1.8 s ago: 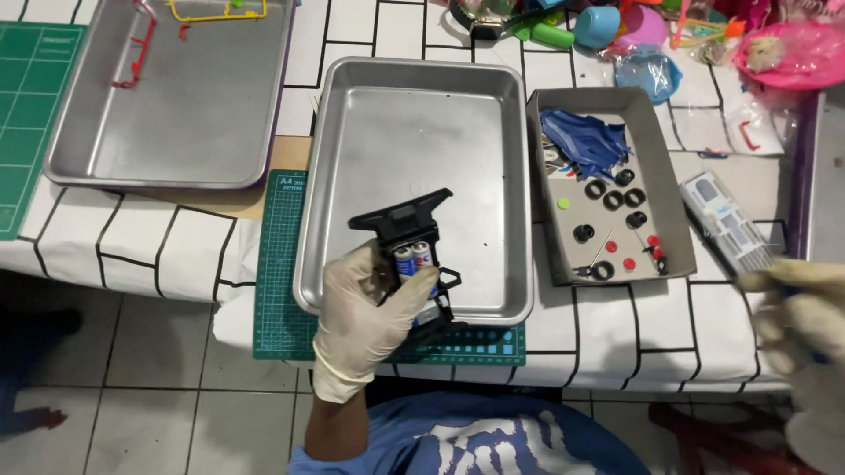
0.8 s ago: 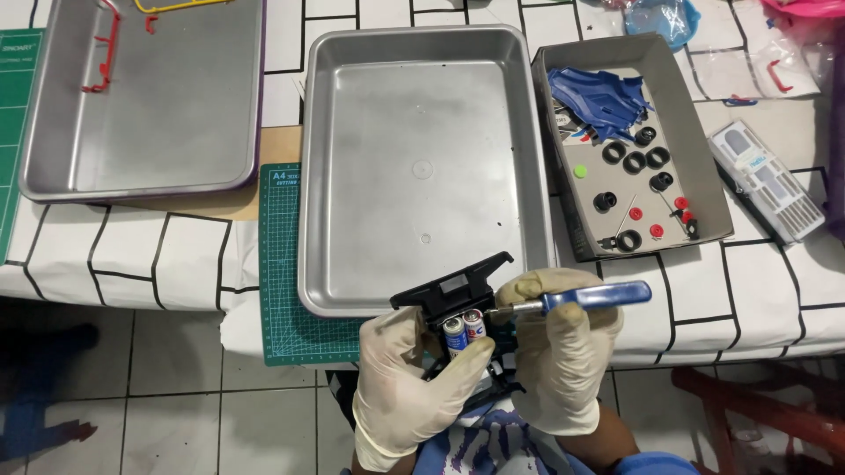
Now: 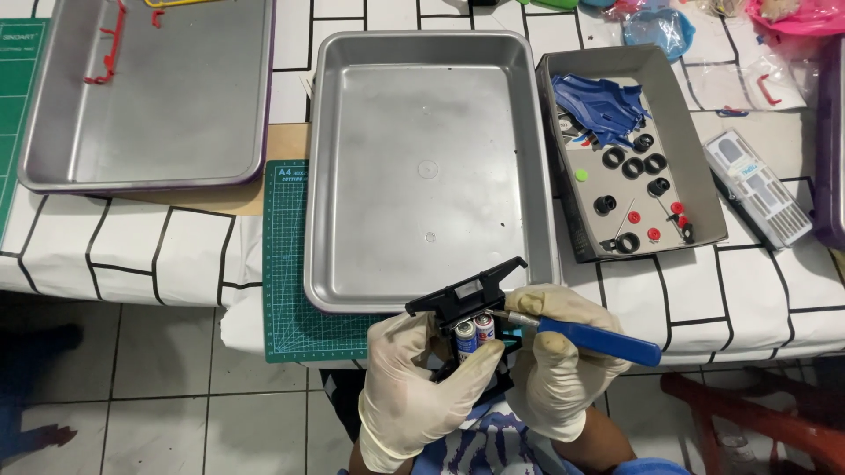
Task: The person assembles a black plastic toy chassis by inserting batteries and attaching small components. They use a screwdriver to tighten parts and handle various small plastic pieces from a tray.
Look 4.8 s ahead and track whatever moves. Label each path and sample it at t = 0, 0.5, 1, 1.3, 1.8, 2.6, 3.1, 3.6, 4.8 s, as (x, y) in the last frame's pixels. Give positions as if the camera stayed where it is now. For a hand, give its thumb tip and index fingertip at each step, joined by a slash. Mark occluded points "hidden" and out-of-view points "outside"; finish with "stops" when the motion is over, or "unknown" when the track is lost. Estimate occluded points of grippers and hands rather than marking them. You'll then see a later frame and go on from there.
blue-handled screwdriver: (577, 335) (575, 330) (574, 345) (583, 337) (583, 319) (583, 330) (579, 329) (581, 330) (641, 340)
left hand: (466, 330)/(470, 309) (457, 313)/(475, 297) (453, 319)/(477, 316) (502, 343)/(492, 308) (503, 344)/(488, 308) (495, 344)/(490, 319) (503, 350)/(481, 310) (498, 345)/(492, 320) (497, 339)/(488, 334)
right hand: (560, 325)/(538, 300) (561, 335)/(543, 309) (543, 348)/(527, 315) (546, 337)/(540, 315) (548, 322)/(537, 320) (544, 335)/(535, 314) (540, 331)/(536, 311) (543, 331)/(536, 320) (613, 342)/(585, 313)

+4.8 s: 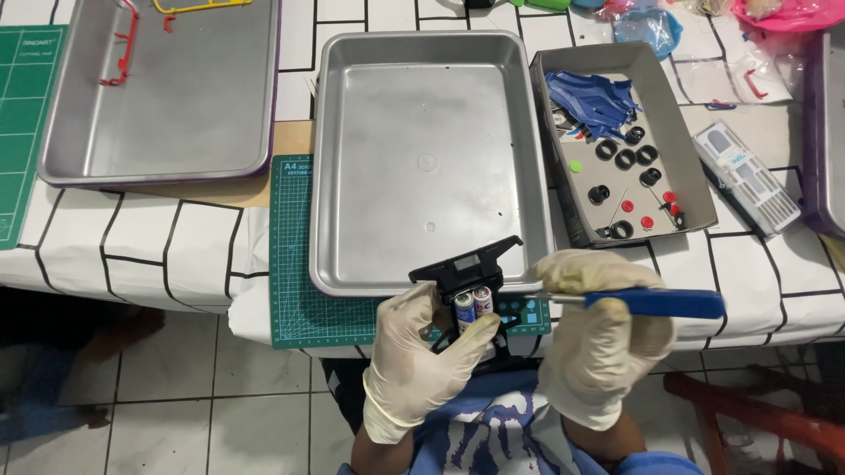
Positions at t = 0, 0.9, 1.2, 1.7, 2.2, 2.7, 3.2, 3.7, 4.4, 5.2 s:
black toy car chassis: (470, 296) (457, 308) (461, 318) (463, 318) (467, 327) (483, 344) (487, 344) (485, 346) (486, 344) (450, 316)
blue-handled screwdriver: (629, 302) (552, 399) (545, 403) (544, 403) (657, 350) (566, 326) (563, 315) (560, 318) (556, 312) (617, 346)
blue and white AA battery: (483, 302) (472, 303) (476, 311) (478, 312) (480, 317) (500, 335) hidden hidden hidden (466, 315)
blue and white AA battery: (465, 309) (461, 320) (466, 328) (468, 330) (471, 336) (487, 354) hidden hidden hidden (452, 331)
left hand: (494, 315)/(486, 309) (492, 313)/(471, 313) (491, 316)/(472, 318) (492, 319)/(472, 319) (491, 316)/(463, 326) (486, 338)/(483, 339) (490, 336)/(482, 340) (485, 337)/(472, 344) (489, 329)/(471, 342) (482, 319)/(461, 314)
right hand: (602, 304)/(576, 281) (528, 377)/(502, 368) (531, 376)/(486, 345) (527, 378)/(489, 347) (593, 343)/(601, 352) (480, 351)/(528, 344) (476, 359)/(525, 336) (474, 353)/(523, 339) (476, 358)/(522, 336) (603, 362)/(575, 328)

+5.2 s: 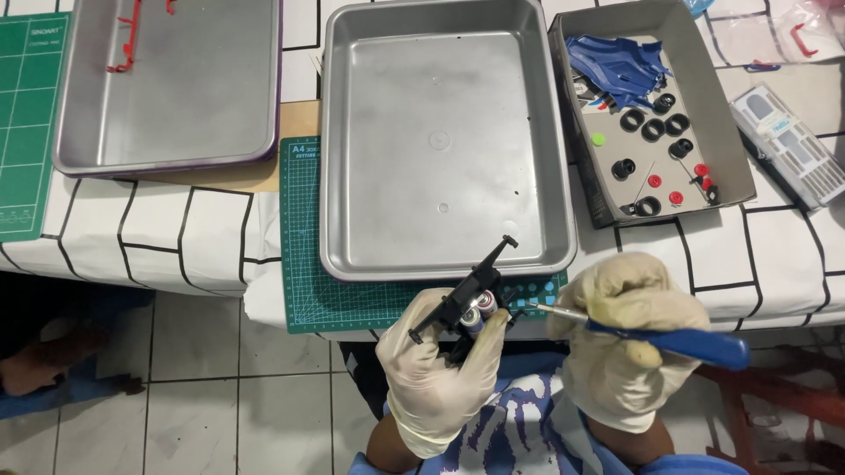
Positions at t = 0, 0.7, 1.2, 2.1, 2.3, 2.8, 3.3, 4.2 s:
black toy car chassis: (469, 305) (480, 310) (490, 317) stops
blue-handled screwdriver: (650, 336) (597, 364) (611, 368) (610, 369) (606, 366) (613, 370) (611, 373) (601, 365)
blue and white AA battery: (471, 319) (486, 321) (495, 326) (495, 326) (492, 324) (498, 329) (498, 330) (494, 323)
left hand: (502, 307)/(481, 302) (510, 310)/(495, 318) (518, 315)/(504, 302) (519, 317)/(504, 304) (517, 315)/(503, 304) (521, 319)/(506, 306) (518, 318)/(507, 304) (507, 312)/(497, 303)
right hand: (635, 353)/(603, 317) (579, 372)/(571, 340) (591, 368)/(590, 342) (586, 373)/(577, 344) (587, 372)/(557, 344) (589, 373)/(570, 341) (592, 374)/(584, 351) (582, 369)/(555, 339)

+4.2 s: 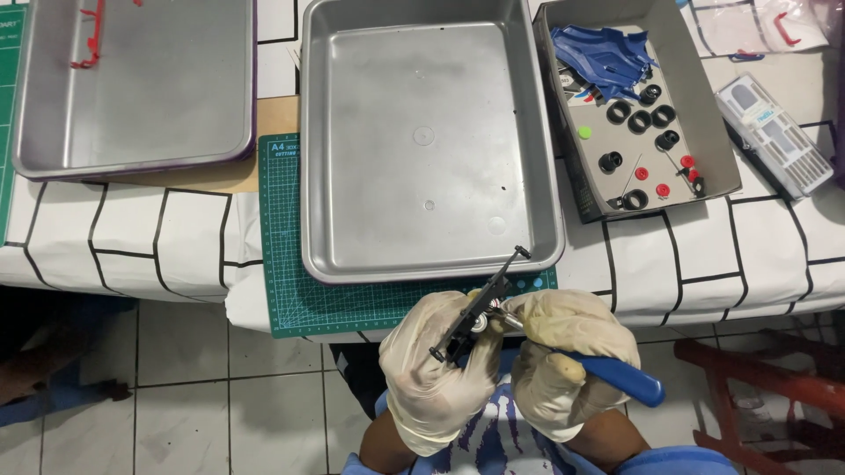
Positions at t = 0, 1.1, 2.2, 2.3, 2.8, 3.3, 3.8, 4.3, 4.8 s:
black toy car chassis: (475, 314) (449, 261) (475, 300) (475, 295) (470, 276) (462, 298) (469, 338) (464, 351) (458, 347)
blue-handled screwdriver: (586, 362) (634, 114) (633, 129) stops
blue and white AA battery: hidden (461, 249) (487, 296) (487, 292) (523, 305) (615, 200) (535, 216) stops
blue and white AA battery: (478, 322) (440, 256) (467, 303) (467, 300) (462, 273) (458, 302) (461, 344) (455, 350) (454, 348)
left hand: (492, 309)/(481, 301) (488, 264)/(467, 248) (506, 317)/(492, 291) (495, 309)/(489, 286) (479, 277)/(473, 280) (459, 286)/(466, 279) (457, 323)/(463, 335) (452, 332)/(461, 323) (450, 331)/(458, 308)
right hand: (567, 367)/(540, 336) (618, 145)/(632, 125) (541, 322)/(512, 277) (511, 317)/(496, 268) (531, 292)/(552, 285) (604, 179)/(601, 172) (537, 191)/(529, 178) (488, 195)/(501, 200) (478, 191)/(497, 177)

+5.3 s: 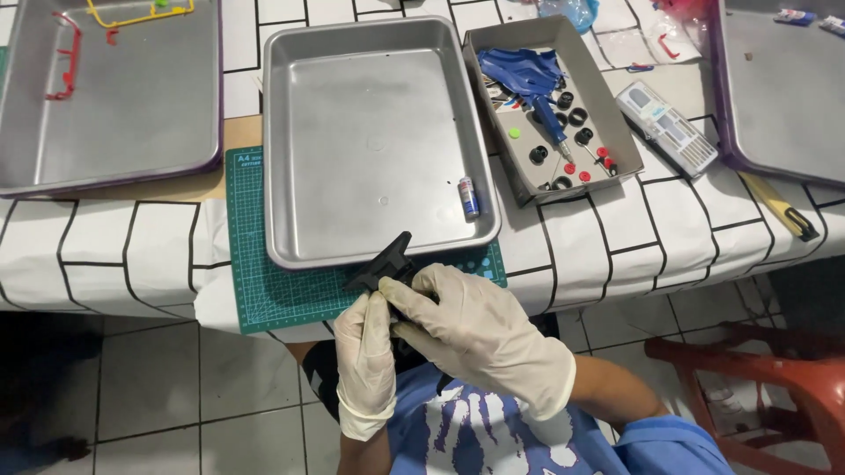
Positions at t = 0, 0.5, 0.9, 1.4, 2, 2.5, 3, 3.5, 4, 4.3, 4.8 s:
black toy car chassis: (392, 280) (392, 294) (404, 297) (400, 280) (434, 306) (434, 300) (397, 273) (359, 238) (365, 183) (367, 136) (349, 189)
blue and white AA battery: (410, 315) (411, 311) (459, 213) stops
left hand: (378, 294)/(378, 335) (372, 289)/(367, 333) (370, 292)/(394, 315) (367, 269)/(392, 281) (415, 297)/(415, 332) (416, 294)/(410, 336) (367, 258)/(370, 286) (327, 206)/(308, 257) (340, 153)/(312, 184) (349, 111)/(316, 142) (325, 181)/(292, 210)
right hand: (402, 324)/(384, 278) (407, 316)/(394, 298) (447, 215)/(446, 193) (446, 196)/(439, 188) (439, 287)/(444, 266) (437, 274)/(449, 254) (478, 244)/(472, 227) (588, 122)/(578, 101) (566, 125)/(555, 104) (566, 133)/(545, 116) (586, 134)/(564, 126)

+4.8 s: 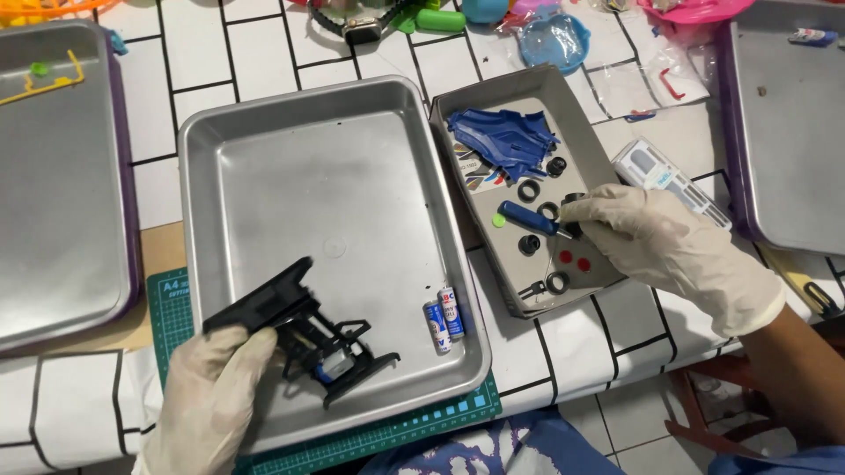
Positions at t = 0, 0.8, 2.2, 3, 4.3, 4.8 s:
black toy car chassis: (304, 334) (304, 331) (298, 330) (296, 335) (379, 411) (385, 440)
blue toy car body shell: (503, 140) (498, 138) (502, 160) stops
left hand: (272, 331)/(232, 385) (278, 337)/(240, 388) (267, 332)/(230, 385) (267, 333)/(236, 396) (351, 395)/(323, 463) (355, 435)/(366, 464)
right hand: (586, 225)/(559, 211) (529, 139)/(527, 83) (544, 251)/(572, 270) (553, 213)/(534, 194) (477, 396)/(480, 389) (409, 404)/(396, 426)

